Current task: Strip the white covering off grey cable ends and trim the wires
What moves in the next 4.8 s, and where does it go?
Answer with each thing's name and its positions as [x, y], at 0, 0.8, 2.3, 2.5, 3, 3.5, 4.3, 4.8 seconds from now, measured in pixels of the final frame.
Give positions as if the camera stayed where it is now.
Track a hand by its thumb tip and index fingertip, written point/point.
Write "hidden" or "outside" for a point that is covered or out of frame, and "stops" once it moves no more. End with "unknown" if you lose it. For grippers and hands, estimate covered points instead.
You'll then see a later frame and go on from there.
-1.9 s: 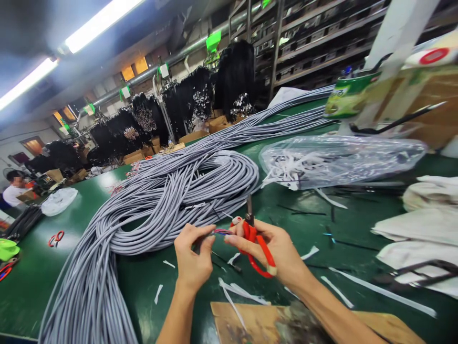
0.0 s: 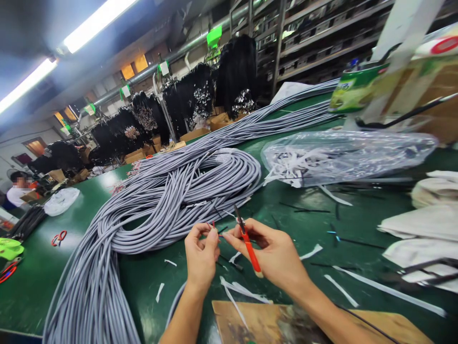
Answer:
red-handled scissors: [248, 243] [251, 244] [247, 239] [241, 242] [222, 253] [223, 255] [226, 261] [227, 262]
grey cable: [203, 241] [208, 243] [207, 237] [199, 236] [188, 229] [187, 235] [191, 240] [193, 239]
left hand: [219, 227]/[214, 231] [218, 229]/[211, 237] [223, 235]/[216, 231] [213, 235]/[207, 236] [201, 227]/[197, 219] [204, 235]/[200, 231] [206, 237]/[208, 233] [206, 237]/[210, 236]
right hand: [220, 236]/[236, 241] [218, 240]/[233, 246] [221, 231]/[233, 238] [222, 230]/[235, 243] [221, 237]/[227, 243] [212, 239]/[231, 250] [220, 243]/[226, 249] [223, 243]/[233, 256]

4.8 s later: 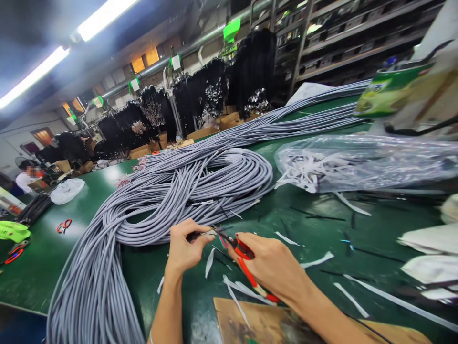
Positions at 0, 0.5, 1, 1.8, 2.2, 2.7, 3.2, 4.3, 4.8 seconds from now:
red-handled scissors: [242, 258] [256, 235] [264, 243] [288, 238] stops
grey cable: [199, 235] [204, 233] outside hidden hidden hidden hidden hidden hidden
grey cable: hidden hidden hidden [161, 242] [189, 311] [212, 256] [209, 277] [214, 282] [216, 290]
thin black pick tool: [230, 258] [230, 258] [230, 258] hidden hidden hidden [282, 231] [255, 239] [253, 255]
left hand: [213, 234]/[217, 233] [222, 229]/[218, 231] outside [171, 243]/[171, 243] [129, 336]/[139, 322] [222, 194]/[223, 198] [228, 224]/[236, 233] [224, 224]/[226, 221] [227, 232]/[235, 231]
right hand: [230, 241]/[240, 254] [256, 229]/[257, 236] [265, 235]/[262, 235] [229, 255]/[228, 244] [223, 251]/[224, 255] [231, 252]/[224, 257] [245, 213]/[230, 217] [233, 225]/[242, 248] [232, 236]/[237, 257]

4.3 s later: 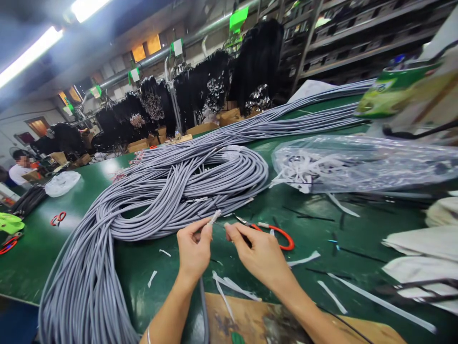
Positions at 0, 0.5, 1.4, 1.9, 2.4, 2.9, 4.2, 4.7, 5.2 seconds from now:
thin black pick tool: [243, 237] [240, 253] [248, 241] [247, 241] [250, 237] [249, 240] [247, 242] [246, 242] [256, 237]
left hand: [214, 221]/[217, 218] [218, 230]/[225, 228] [220, 227]/[218, 228] [227, 235]/[227, 233] [216, 222]/[223, 228] [220, 224]/[221, 226] [225, 228]/[213, 236] [222, 234]/[221, 241] [219, 231]/[219, 226]
right hand: [223, 223]/[231, 245] [221, 234]/[225, 254] [229, 225]/[226, 233] [228, 225]/[226, 237] [235, 222]/[235, 235] [232, 225]/[230, 237] [228, 227]/[228, 236] [229, 228]/[228, 241] [239, 220]/[235, 225]

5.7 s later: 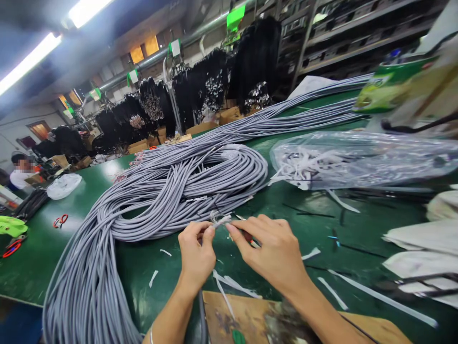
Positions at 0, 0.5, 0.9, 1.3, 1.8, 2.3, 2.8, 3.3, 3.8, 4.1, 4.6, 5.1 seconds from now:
grey cable: [201, 287] [198, 279] [203, 297] [204, 291] [202, 287] [204, 287] [209, 286] [212, 275] [218, 279] [215, 279] [218, 284] [215, 279]
thin black pick tool: [248, 237] [242, 239] [245, 236] [247, 232] [249, 230] [238, 237] [238, 241] [253, 236] [253, 257] [253, 248] [266, 254] [253, 239]
left hand: [210, 227]/[217, 229] [219, 225]/[220, 234] [208, 227]/[219, 225] [214, 224]/[223, 231] [212, 222]/[212, 225] [208, 221]/[209, 236] [203, 217]/[215, 245] [227, 232]/[225, 245] [226, 232]/[226, 249] [227, 233]/[226, 250] [232, 240]/[226, 259] [224, 231]/[223, 250]
right hand: [228, 223]/[229, 229] [221, 230]/[223, 242] [217, 228]/[218, 227] [227, 223]/[226, 228] [226, 222]/[228, 230] [216, 229]/[212, 228] [212, 233]/[211, 233] [229, 226]/[231, 239] [239, 231]/[232, 239] [239, 227]/[232, 236] [234, 241]/[226, 242] [223, 235]/[232, 244]

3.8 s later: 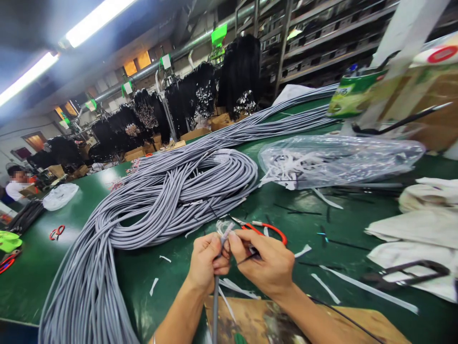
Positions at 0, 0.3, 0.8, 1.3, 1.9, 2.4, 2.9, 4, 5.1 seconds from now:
grey cable: [216, 281] [214, 282] [216, 286] [214, 281] [215, 286] [228, 276] [225, 289] [209, 280] [210, 276]
thin black pick tool: [248, 257] [248, 249] [258, 253] [246, 239] [240, 237] [247, 232] [243, 252] [251, 233] [244, 247]
left hand: [221, 234]/[223, 251] [223, 235]/[223, 252] [227, 242]/[224, 261] [219, 233]/[220, 252] [220, 241]/[223, 267] [233, 238]/[235, 248] [210, 220]/[215, 241] [228, 236]/[228, 236] [218, 234]/[222, 229]
right hand: [233, 232]/[228, 241] [234, 229]/[228, 238] [228, 242]/[222, 244] [218, 237]/[228, 246] [216, 228]/[223, 236] [223, 224]/[228, 236] [223, 230]/[227, 245] [225, 219]/[235, 240] [222, 230]/[225, 246]

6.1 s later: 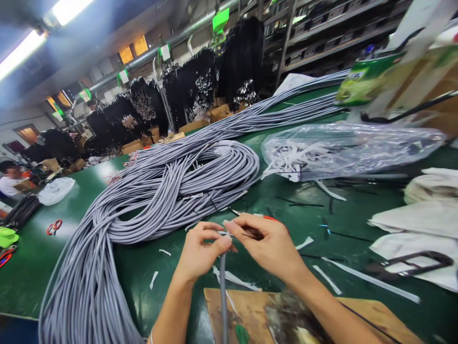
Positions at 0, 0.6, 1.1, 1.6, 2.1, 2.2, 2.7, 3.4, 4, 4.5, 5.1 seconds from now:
grey cable: [223, 272] [223, 284] [215, 294] [206, 273] [208, 273] [208, 273] [210, 270] [223, 278] [206, 285] [206, 278] [197, 272]
thin black pick tool: [248, 233] [254, 223] [252, 224] [244, 239] [248, 241] [248, 241] [250, 239] [263, 223] [249, 221] [250, 227] [238, 227]
left hand: [236, 238]/[235, 248] [256, 253]/[233, 251] [241, 248]/[237, 251] [219, 228]/[220, 219] [222, 227]/[223, 219] [223, 226]/[224, 220] [222, 226]/[225, 221] [247, 238]/[249, 235] [235, 243]/[239, 245] [231, 236]/[235, 237] [212, 220]/[216, 220]
right hand: [221, 222]/[233, 240] [226, 217]/[240, 236] [224, 220]/[249, 238] [219, 229]/[223, 245] [220, 229]/[225, 246] [220, 229]/[227, 246] [220, 226]/[232, 246] [243, 208]/[235, 215] [224, 226]/[240, 240] [226, 225]/[232, 237] [214, 225]/[215, 222]

